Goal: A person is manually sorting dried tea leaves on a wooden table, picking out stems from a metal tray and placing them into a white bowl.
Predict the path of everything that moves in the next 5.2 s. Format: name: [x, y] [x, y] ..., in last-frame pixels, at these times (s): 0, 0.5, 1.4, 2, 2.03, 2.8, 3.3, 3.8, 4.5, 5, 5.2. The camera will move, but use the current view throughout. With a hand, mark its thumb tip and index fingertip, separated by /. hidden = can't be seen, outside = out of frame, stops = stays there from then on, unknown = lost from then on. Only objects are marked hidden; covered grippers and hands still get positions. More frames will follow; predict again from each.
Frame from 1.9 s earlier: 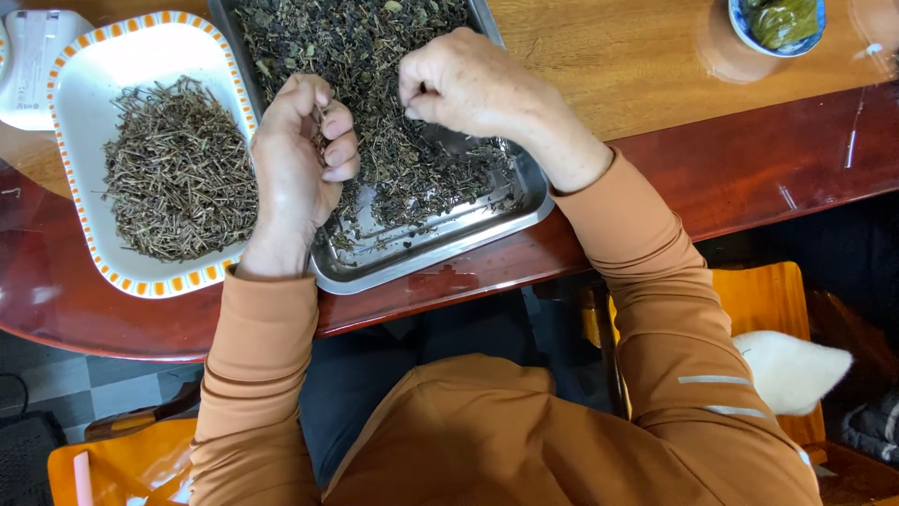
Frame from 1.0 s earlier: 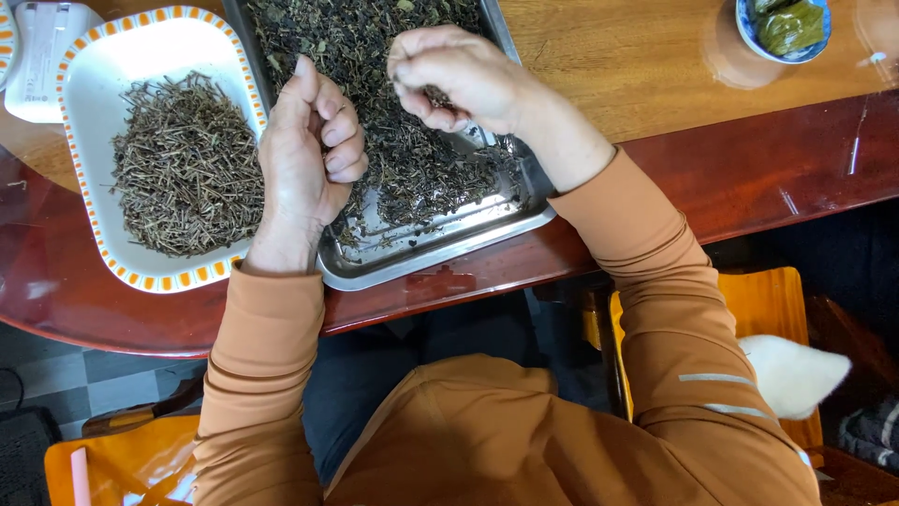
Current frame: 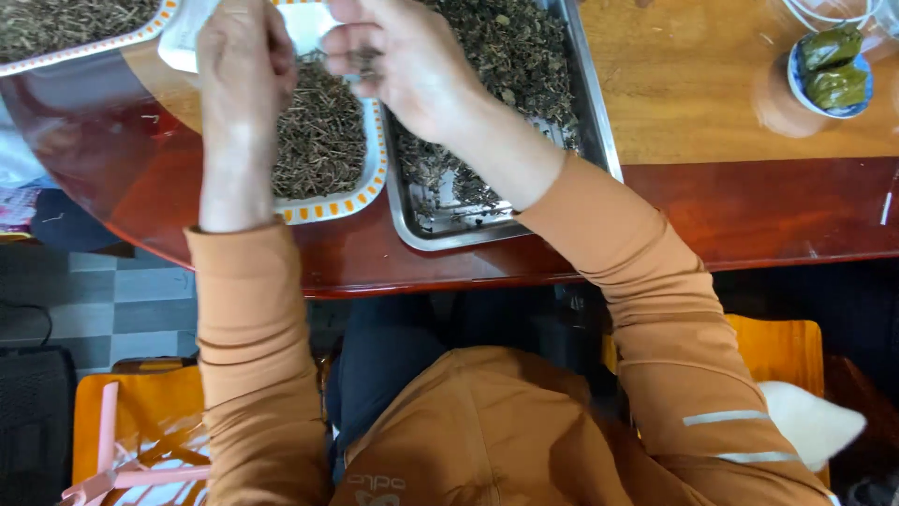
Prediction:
left hand: outside/[278, 44] [246, 20]/[292, 64] [454, 94]/[447, 101] [480, 83]/[502, 64] [481, 82]/[502, 65] [481, 117]/[505, 111] [482, 115]/[503, 109] [495, 143]/[498, 132] [520, 95]/[516, 93] [519, 90]/[516, 85] [515, 80]/[506, 70]
right hand: outside/[330, 14] outside/[335, 29] [564, 35]/[594, 76] [558, 54]/[559, 65] [555, 58]/[555, 66] [534, 96]/[534, 98] [563, 39]/[574, 27] [564, 40]/[580, 32] [579, 30]/[577, 8] [585, 36]/[586, 16] [527, 74]/[520, 66]

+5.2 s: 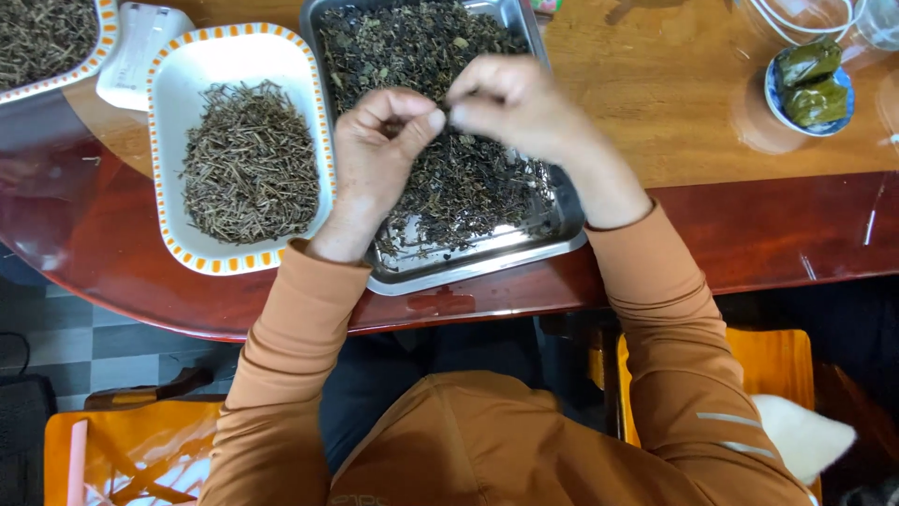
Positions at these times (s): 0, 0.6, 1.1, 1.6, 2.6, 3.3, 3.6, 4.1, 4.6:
left hand: [442, 119]/[431, 109] [395, 91]/[406, 72] [402, 91]/[417, 81] [431, 109]/[436, 95] [456, 132]/[445, 138] [394, 107]/[410, 115] [398, 94]/[403, 113] [428, 104]/[428, 116] [447, 123]/[445, 126]
right hand: [453, 112]/[445, 104] [459, 156]/[450, 147] [431, 168]/[435, 161] [449, 113]/[457, 129] [441, 102]/[445, 122] [442, 170]/[432, 154] [441, 177]/[437, 174] [490, 155]/[489, 161] [482, 152]/[478, 155]

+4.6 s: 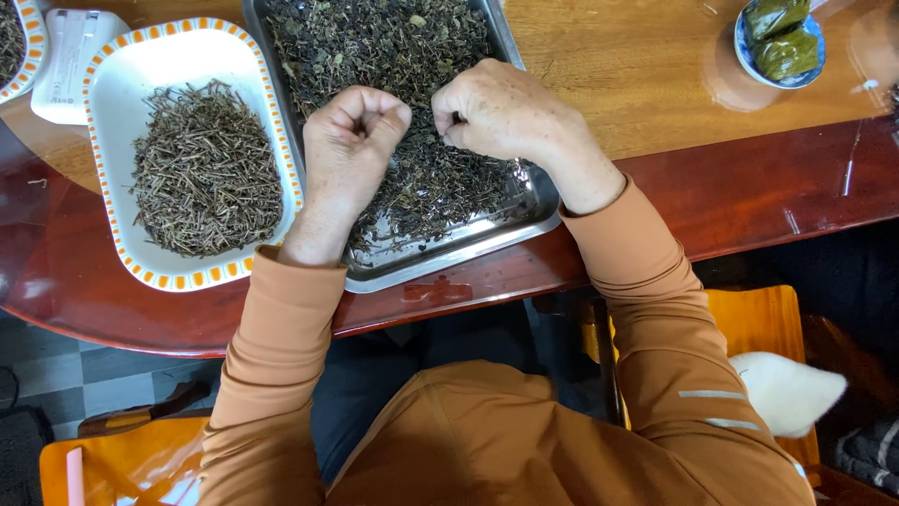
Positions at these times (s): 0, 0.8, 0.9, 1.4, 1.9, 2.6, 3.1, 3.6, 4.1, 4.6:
left hand: [406, 110]/[404, 112] [401, 114]/[404, 109] [401, 114]/[404, 109] [398, 114]/[401, 110] [367, 113]/[354, 76] [397, 139]/[415, 120] [378, 95]/[384, 74] [385, 98]/[393, 78] [420, 167]/[429, 128] [459, 234]/[469, 215]
right hand: [448, 137]/[443, 140] [480, 95]/[465, 102] [487, 96]/[475, 100] [490, 140]/[466, 161] [462, 127]/[462, 123] [446, 111]/[420, 105] [407, 195]/[391, 186] [403, 139]/[412, 149] [464, 76]/[459, 64] [451, 128]/[449, 131]

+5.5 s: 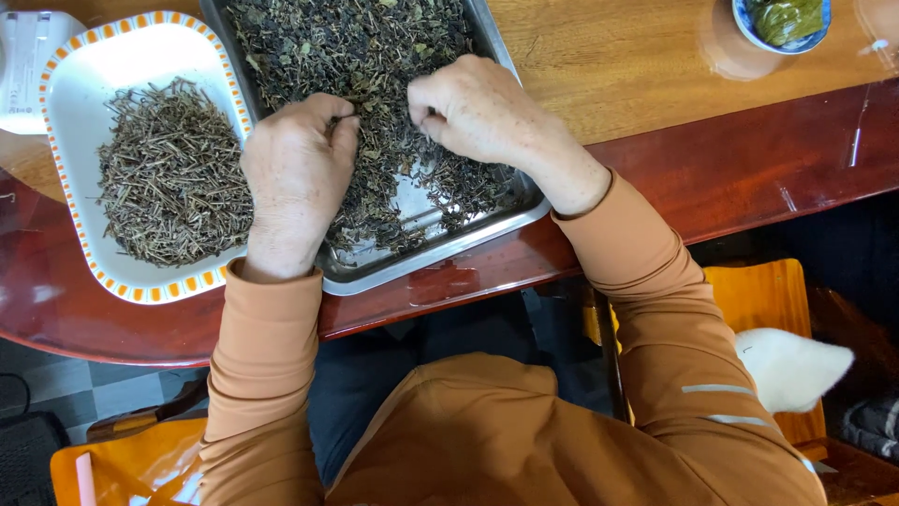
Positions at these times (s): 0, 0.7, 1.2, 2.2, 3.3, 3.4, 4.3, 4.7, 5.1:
left hand: [348, 114]/[349, 111] [373, 128]/[385, 104] [366, 117]/[370, 108] [396, 125]/[385, 106] [312, 101]/[295, 96] [277, 101]/[284, 118] [351, 103]/[375, 87] [336, 127]/[340, 116] [341, 133]/[335, 129]
right hand: [418, 123]/[417, 128] [405, 121]/[404, 128] [409, 140]/[404, 138] [390, 113]/[402, 127] [424, 89]/[422, 64] [423, 95]/[429, 74] [416, 95]/[404, 88] [409, 101]/[406, 100] [423, 111]/[415, 110]

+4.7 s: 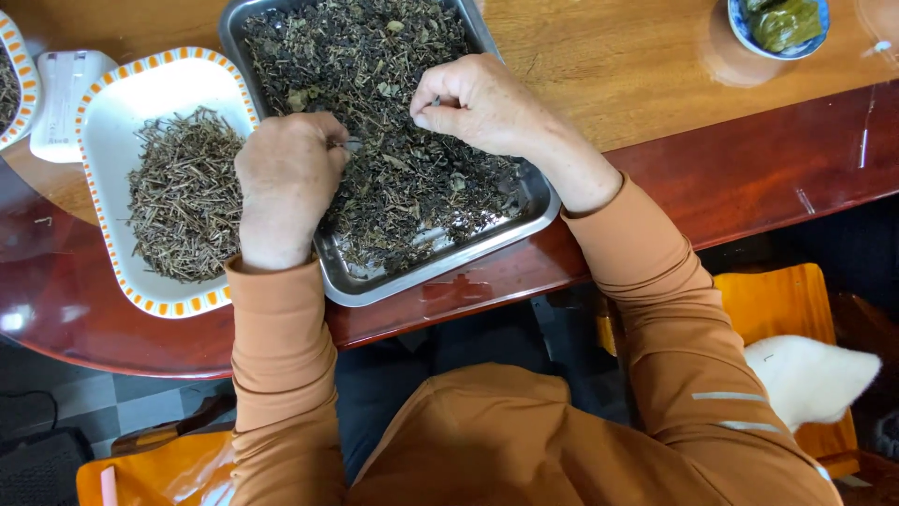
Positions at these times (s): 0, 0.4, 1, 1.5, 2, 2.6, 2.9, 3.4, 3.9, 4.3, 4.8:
left hand: [347, 148]/[351, 138] [352, 154]/[347, 150] [363, 118]/[344, 136] [381, 148]/[387, 145] [380, 147]/[391, 144] [378, 154]/[381, 151] [380, 143]/[385, 140] [387, 172]/[388, 178] [391, 159]/[389, 167] [375, 126]/[355, 141] [327, 89]/[335, 102]
right hand: [415, 122]/[413, 121] [429, 131]/[422, 130] [421, 131]/[425, 132] [418, 149]/[401, 128] [424, 149]/[428, 154] [426, 147]/[418, 133] [417, 142]/[410, 127] [416, 129]/[416, 127] [425, 141]/[423, 150] [405, 136]/[398, 140] [396, 133]/[395, 139]

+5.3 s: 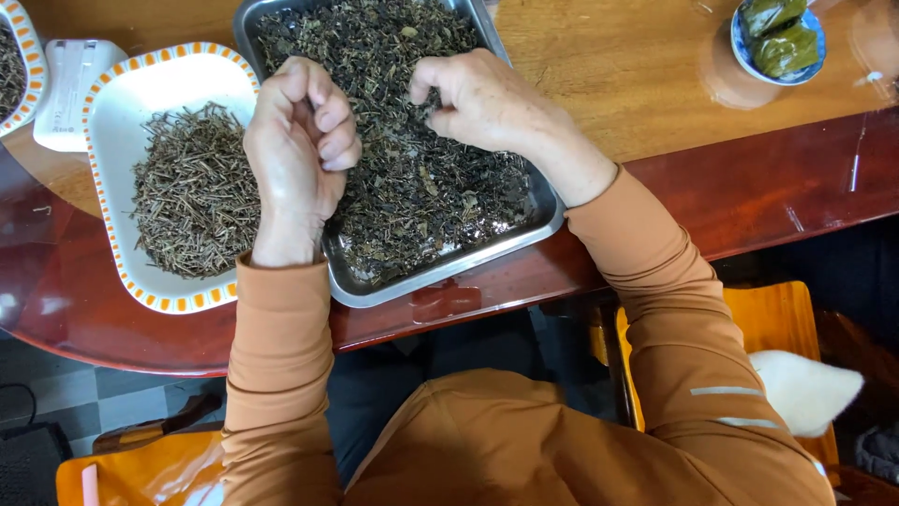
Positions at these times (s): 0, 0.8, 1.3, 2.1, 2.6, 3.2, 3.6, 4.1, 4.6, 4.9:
clump of dried tea leaves: hidden hidden hidden hidden hidden hidden [396, 118] [417, 147] hidden hidden
left hand: [304, 73]/[314, 99] [332, 75]/[344, 99] [394, 95]/[385, 67] [337, 65]/[344, 83] [324, 74]/[330, 70] [336, 119]/[316, 96] [371, 120]/[367, 121] [391, 130]/[426, 130] [417, 144]/[420, 143] [399, 164]/[408, 160]
right hand: [431, 126]/[416, 107] [427, 122]/[429, 140] [401, 101]/[405, 107] [438, 81]/[432, 64] [433, 89]/[419, 87] [438, 117]/[451, 101] [425, 141]/[418, 102] [447, 140]/[433, 137] [442, 148]/[438, 146] [449, 171]/[442, 155]

